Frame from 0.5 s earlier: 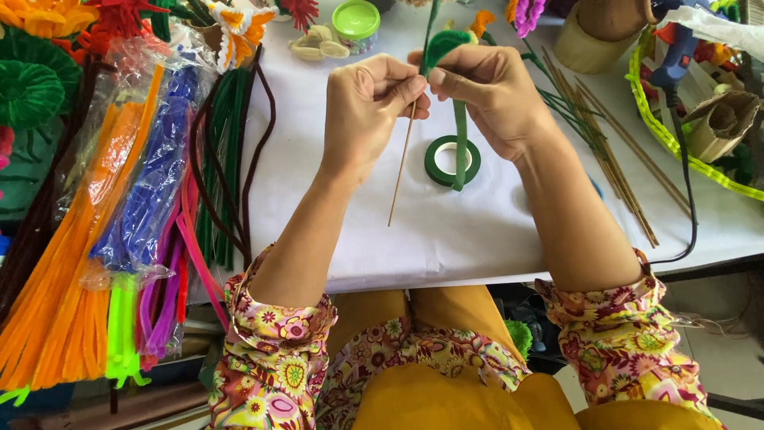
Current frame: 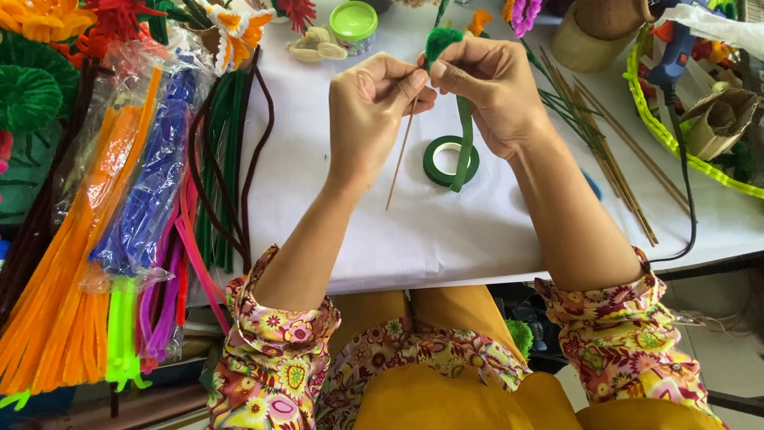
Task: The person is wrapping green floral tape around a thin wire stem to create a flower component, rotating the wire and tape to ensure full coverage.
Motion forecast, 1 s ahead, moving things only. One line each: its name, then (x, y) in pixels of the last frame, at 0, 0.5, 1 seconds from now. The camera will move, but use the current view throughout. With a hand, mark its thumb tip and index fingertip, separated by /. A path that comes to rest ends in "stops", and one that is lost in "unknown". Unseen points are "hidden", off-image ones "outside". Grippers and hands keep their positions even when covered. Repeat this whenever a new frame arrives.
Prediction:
left hand: (426, 73)/(426, 81) (427, 73)/(438, 75) (441, 78)/(418, 62)

